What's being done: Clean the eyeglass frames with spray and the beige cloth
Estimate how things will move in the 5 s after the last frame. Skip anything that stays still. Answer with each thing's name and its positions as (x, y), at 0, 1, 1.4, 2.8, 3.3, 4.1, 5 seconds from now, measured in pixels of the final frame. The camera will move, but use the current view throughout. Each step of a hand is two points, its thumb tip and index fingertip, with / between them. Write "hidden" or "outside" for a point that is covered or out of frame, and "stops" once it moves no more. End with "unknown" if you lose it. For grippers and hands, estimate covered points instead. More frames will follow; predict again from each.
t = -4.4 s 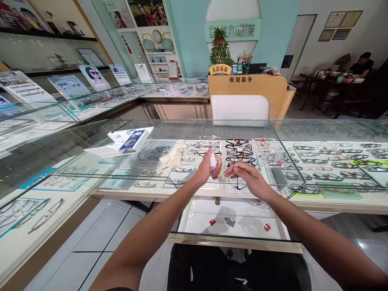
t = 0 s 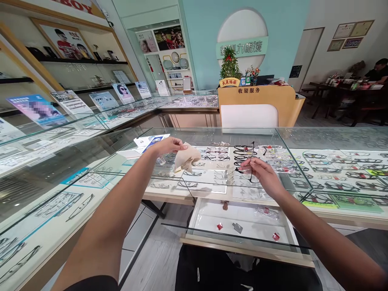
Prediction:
thin black-rimmed eyeglasses: (247, 168) (263, 115) (255, 114) (255, 120) (255, 122) (252, 117) (260, 119)
beige cleaning cloth: (187, 158) (245, 139) (243, 141) (245, 156) (245, 154) (246, 150) (242, 142)
left hand: (189, 148)/(179, 149) (249, 116)/(234, 126) (245, 115)/(242, 130) (255, 136)/(254, 138) (258, 144)/(254, 142) (257, 132)/(257, 135) (229, 117)/(233, 125)
right hand: (251, 161)/(245, 166) (257, 113)/(252, 120) (251, 117)/(246, 121) (254, 126)/(247, 130) (255, 127)/(247, 129) (257, 124)/(248, 122) (262, 123)/(261, 127)

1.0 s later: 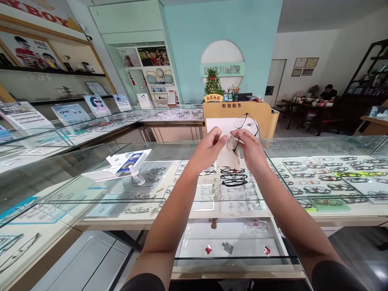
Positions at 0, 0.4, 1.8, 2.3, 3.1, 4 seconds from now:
thin black-rimmed eyeglasses: (243, 132) (236, 131) (236, 138) (236, 139) (234, 134) (241, 136)
beige cleaning cloth: (228, 156) (227, 157) (229, 172) (229, 170) (230, 165) (226, 159)
left hand: (231, 134)/(218, 143) (227, 133)/(226, 146) (237, 152)/(237, 153) (240, 160)/(237, 158) (239, 149)/(239, 150) (213, 134)/(218, 141)
right hand: (238, 131)/(234, 136) (232, 134)/(229, 138) (236, 143)/(229, 146) (237, 144)/(230, 146) (238, 141)/(230, 139) (243, 139)/(242, 143)

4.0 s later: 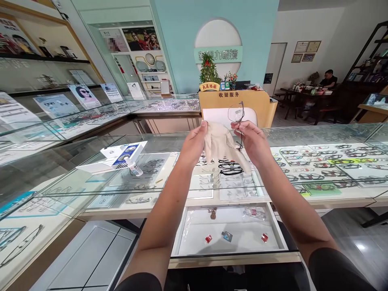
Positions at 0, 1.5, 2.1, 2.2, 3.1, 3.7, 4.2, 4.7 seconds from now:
thin black-rimmed eyeglasses: (238, 123) (219, 135) (217, 134) (217, 134) (217, 135) (235, 125) (239, 121) (234, 122)
beige cleaning cloth: (222, 145) (207, 144) (207, 138) (207, 138) (204, 139) (208, 130) (230, 143) (229, 144)
left hand: (208, 121)/(214, 129) (207, 121)/(213, 134) (210, 122)/(213, 132) (208, 121)/(211, 133) (204, 119)/(209, 129) (217, 128)/(224, 127) (238, 140)/(231, 131) (226, 129)/(225, 143)
right hand: (239, 126)/(239, 130) (220, 142)/(217, 147) (216, 146)/(217, 150) (215, 146)/(216, 151) (215, 143)/(215, 147) (235, 129)/(234, 131) (236, 127)/(236, 131) (233, 130)/(231, 133)

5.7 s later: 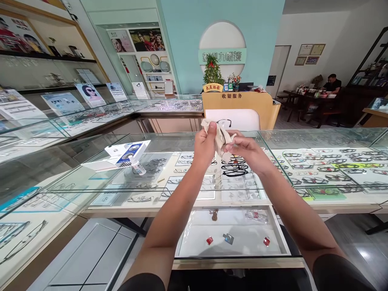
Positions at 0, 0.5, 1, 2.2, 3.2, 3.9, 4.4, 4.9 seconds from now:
thin black-rimmed eyeglasses: (224, 138) (234, 133) (230, 137) (233, 119) stops
beige cleaning cloth: (219, 139) (184, 147) (170, 160) stops
left hand: (214, 122)/(219, 137) (184, 125)/(183, 141) (189, 136)/(179, 135) (220, 128)/(204, 110) (219, 132)/(199, 114) (217, 127)/(206, 114) (222, 128)/(205, 116) (221, 129)/(206, 117)
right hand: (225, 146)/(225, 152) (240, 136)/(240, 141) (237, 139)/(238, 146) (245, 130)/(254, 113) (246, 132)/(256, 118) (245, 131)/(256, 117) (245, 129)/(251, 115) (245, 129)/(253, 118)

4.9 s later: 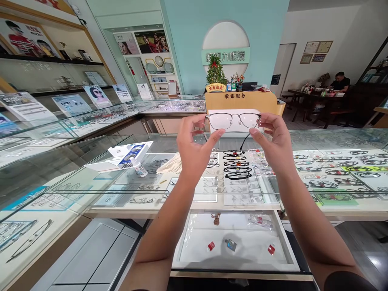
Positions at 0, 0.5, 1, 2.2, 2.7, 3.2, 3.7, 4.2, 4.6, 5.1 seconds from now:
thin black-rimmed eyeglasses: (235, 121) (236, 120) (235, 121) (231, 122) (230, 122) (230, 124) (230, 124) (220, 122) (218, 120) (224, 122)
left hand: (224, 131)/(208, 118) (223, 131)/(210, 121) (223, 131)/(210, 119) (223, 133)/(205, 115) (222, 133)/(204, 114) (225, 136)/(204, 117) (224, 136)/(203, 116) (215, 132)/(195, 112) (211, 129)/(191, 112) (220, 133)/(193, 113)
right hand: (250, 131)/(259, 119) (252, 131)/(264, 115) (253, 131)/(263, 115) (247, 133)/(258, 113) (246, 135)/(256, 114) (244, 134)/(252, 117) (246, 134)/(254, 116) (244, 137)/(247, 115) (243, 138)/(245, 116) (243, 136)/(244, 119)

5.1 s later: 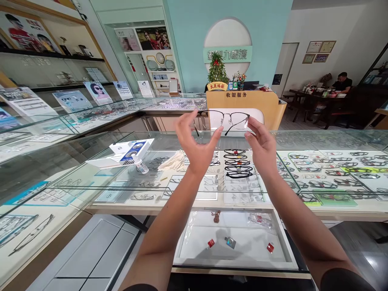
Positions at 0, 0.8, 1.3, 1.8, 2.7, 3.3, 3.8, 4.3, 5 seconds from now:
thin black-rimmed eyeglasses: (227, 120) (231, 122) (234, 124) (241, 126) (233, 139) (235, 134) (231, 131) (213, 165) (210, 165)
left hand: (223, 131)/(197, 110) (223, 135)/(203, 112) (226, 134)/(205, 113) (234, 135)/(214, 116) (234, 147)/(227, 123) (229, 135)/(224, 134) (236, 136)/(232, 142) (206, 164)/(205, 168) (206, 168)/(205, 171)
right hand: (246, 134)/(247, 118) (265, 127)/(263, 119) (263, 125)/(262, 124) (273, 119)/(263, 123) (239, 142)/(239, 145) (238, 136)/(237, 139) (233, 141)/(229, 140) (253, 125)/(251, 131) (291, 157)/(290, 153)

